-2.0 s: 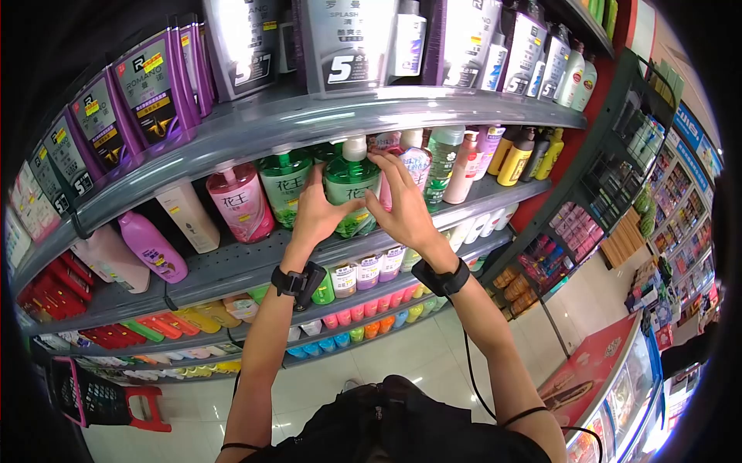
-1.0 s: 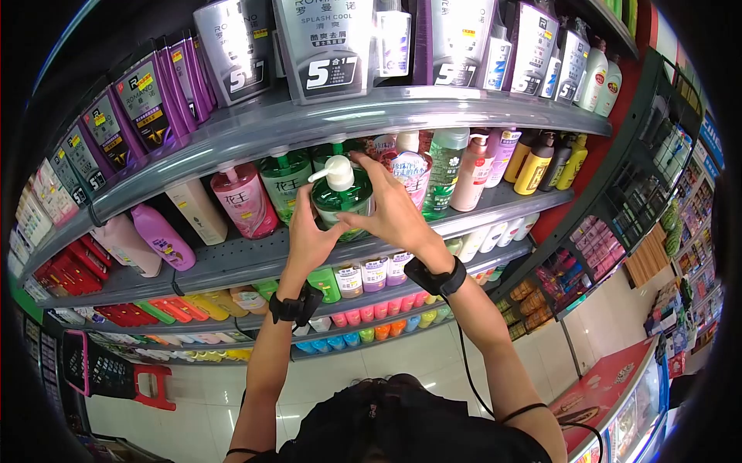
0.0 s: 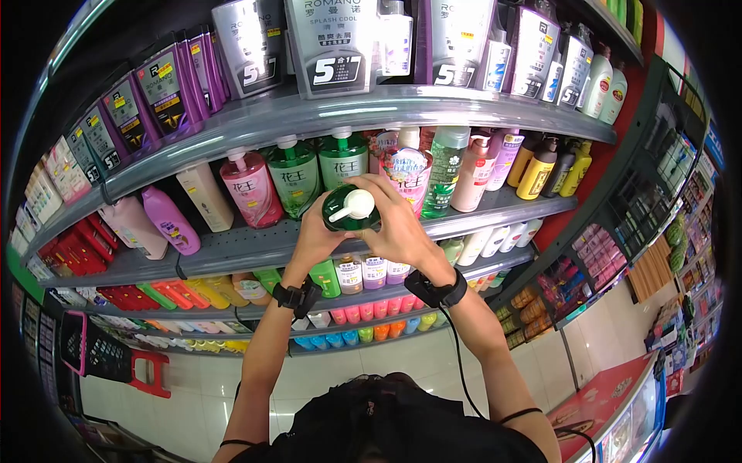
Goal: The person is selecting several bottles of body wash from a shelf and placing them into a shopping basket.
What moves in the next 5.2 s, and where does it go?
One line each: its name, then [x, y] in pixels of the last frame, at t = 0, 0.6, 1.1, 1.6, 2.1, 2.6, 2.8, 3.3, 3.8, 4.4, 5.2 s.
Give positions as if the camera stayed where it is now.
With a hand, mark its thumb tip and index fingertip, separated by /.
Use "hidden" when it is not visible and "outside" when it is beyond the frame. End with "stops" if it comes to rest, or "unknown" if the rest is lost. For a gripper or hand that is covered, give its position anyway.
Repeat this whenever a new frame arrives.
green pump bottle of body wash: [350, 212] [372, 268] [390, 333] [351, 381] [264, 450] outside [185, 457] [132, 428] [100, 419] [78, 411] hidden
left hand: [357, 233]/[347, 197] [373, 296]/[359, 251] [391, 364]/[381, 332] [358, 400]/[350, 380] [273, 460]/[265, 440] outside/[205, 451] outside/[187, 447] [139, 433]/[139, 427] [105, 423]/[106, 418] [82, 415]/[84, 411] unknown
right hand: [356, 232]/[352, 180] [380, 298]/[382, 233] [399, 332]/[391, 304] [358, 350]/[347, 352] [249, 427]/[246, 421] [188, 448]/[189, 446] [166, 441]/[167, 441] [117, 415]/[119, 418] [90, 409]/[92, 411] [70, 403]/[72, 404] unknown

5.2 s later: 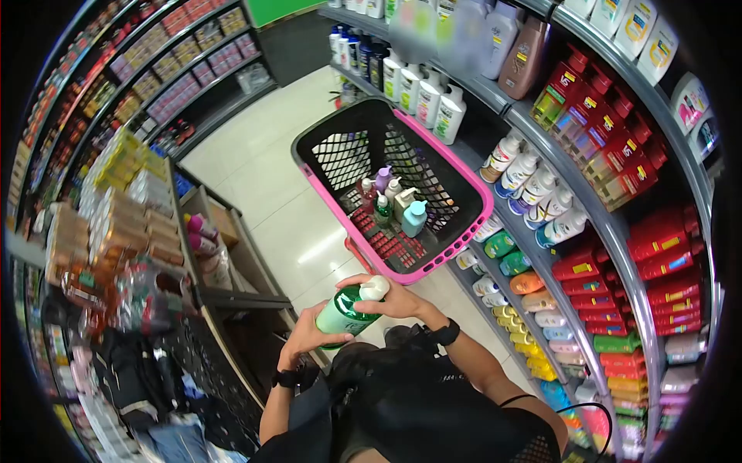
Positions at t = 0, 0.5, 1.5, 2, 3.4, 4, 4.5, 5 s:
green pump bottle of body wash: [347, 313] [329, 227] [391, 189] [391, 198] [389, 207] [392, 209] stops
left hand: [352, 337]/[345, 309] [304, 233]/[321, 209] [379, 180]/[399, 173] [381, 178]/[390, 180] [392, 196]/[393, 198] [392, 196]/[391, 199] [395, 194]/[398, 196] [390, 188]/[391, 189]
right hand: [356, 307]/[342, 287] [316, 208]/[323, 186] [388, 161]/[402, 156] [384, 178]/[402, 177] [389, 199]/[404, 189] [389, 195]/[406, 189] [392, 196]/[411, 203] [389, 197]/[413, 205]

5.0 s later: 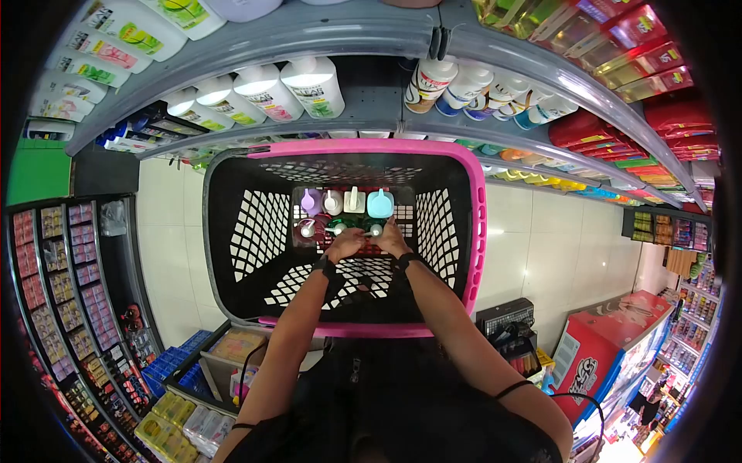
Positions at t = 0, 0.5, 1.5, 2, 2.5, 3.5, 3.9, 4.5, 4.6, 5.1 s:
left hand: [364, 242]/[362, 236] [332, 254]/[335, 244] [286, 322]/[290, 304] [386, 351]/[392, 332] [525, 383]/[530, 368] [625, 307]/[623, 302] [638, 290]/[636, 287] [660, 287]/[658, 284] [660, 286]/[659, 283] [678, 272]/[676, 270]
right hand: [369, 242]/[392, 218] [384, 240]/[389, 230] [441, 339]/[440, 324] [511, 377]/[512, 365] [547, 393]/[548, 386] [606, 347]/[603, 344] [621, 330]/[618, 328] [650, 313]/[648, 311] [652, 311]/[650, 309] [672, 296]/[670, 295]

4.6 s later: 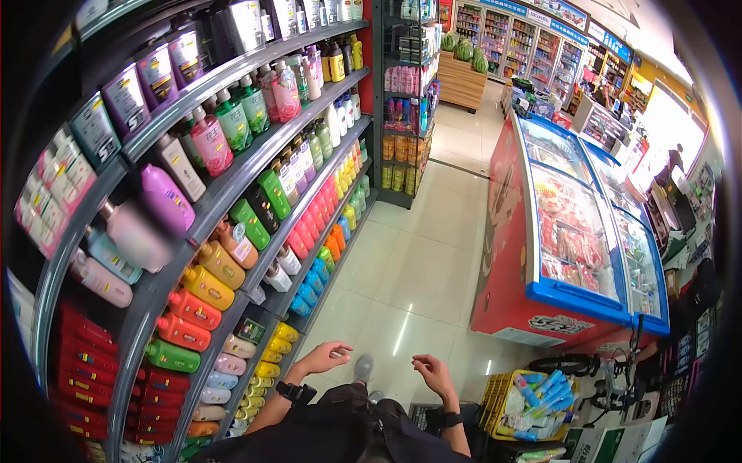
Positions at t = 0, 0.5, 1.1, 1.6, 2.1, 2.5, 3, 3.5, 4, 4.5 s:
pink pump bottle with floral sticker: [285, 96] [285, 96] [285, 96] [285, 96] [285, 96] [285, 96] [283, 96] [285, 96] [292, 99] [301, 98]
left hand: [349, 360]/[351, 350] [386, 224]/[387, 221] [387, 160]/[385, 160] [375, 124]/[370, 124] [324, 98]/[316, 94] [305, 81]/[287, 77] [306, 85]/[284, 81] [312, 81]/[289, 79] [316, 84]/[293, 80] [320, 78]/[302, 71]
right hand: [416, 362]/[415, 358] [438, 241]/[437, 241] [431, 161]/[428, 162] [408, 119]/[402, 119] [350, 85]/[343, 82] [315, 63]/[309, 50] [308, 65]/[302, 48] [311, 67]/[305, 48] [319, 68]/[305, 52] [325, 71]/[314, 54]

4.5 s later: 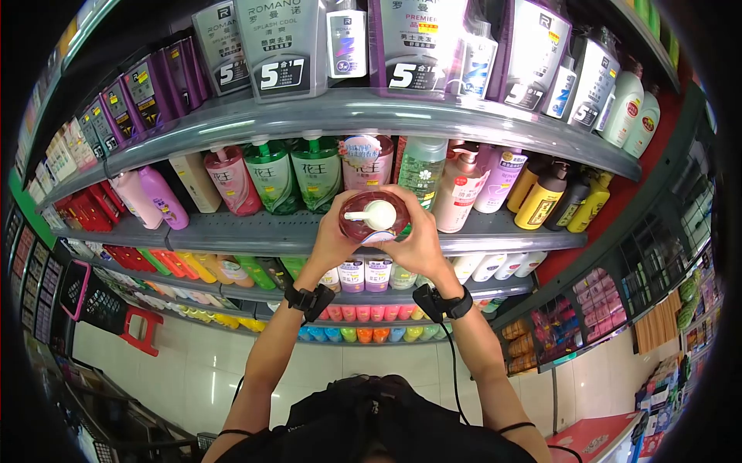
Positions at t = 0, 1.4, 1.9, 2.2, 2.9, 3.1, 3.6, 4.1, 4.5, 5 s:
pink pump bottle with floral sticker: [374, 219] [306, 370] [223, 420] [197, 425] [124, 385] [115, 378] [85, 359] [71, 352] [58, 340] [51, 327]
left hand: [378, 235]/[361, 195] [305, 407]/[293, 376] [207, 454]/[202, 429] [182, 451]/[178, 431] [108, 387]/[112, 381] [100, 379]/[105, 375] [72, 361]/[76, 356] [59, 349]/[63, 347] [49, 336]/[52, 335] [43, 326]/[45, 321]
right hand: [368, 243]/[384, 187] [288, 376]/[281, 336] [195, 436]/[182, 405] [166, 434]/[153, 406] [97, 372]/[97, 362] [88, 363]/[89, 357] [64, 349]/[65, 341] [55, 340]/[56, 336] [44, 327]/[46, 324] [38, 317]/[40, 311]

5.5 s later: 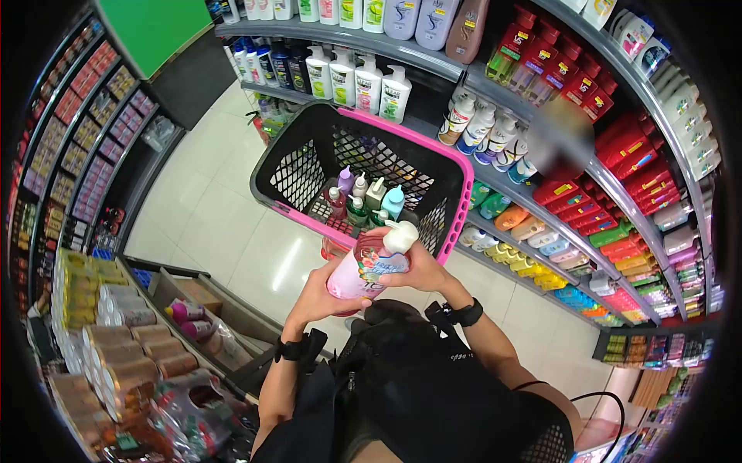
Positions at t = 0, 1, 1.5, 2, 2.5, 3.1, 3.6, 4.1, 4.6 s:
pink pump bottle with floral sticker: [364, 269] [328, 172] [320, 175] [322, 196] [325, 205] stops
left hand: [368, 303]/[358, 264] [317, 165]/[330, 145] [313, 150]/[325, 140] [323, 174]/[316, 173] [325, 186]/[321, 182] [325, 190]/[316, 183] [322, 192]/[323, 187] [312, 153]/[315, 152] [257, 131]/[266, 125]
right hand: [379, 282]/[372, 232] [325, 152]/[338, 134] [319, 172]/[331, 159] [316, 189]/[325, 174] [321, 196]/[330, 181] [319, 193]/[328, 194] [324, 196]/[331, 195] [326, 173]/[332, 174] [318, 151]/[322, 149]

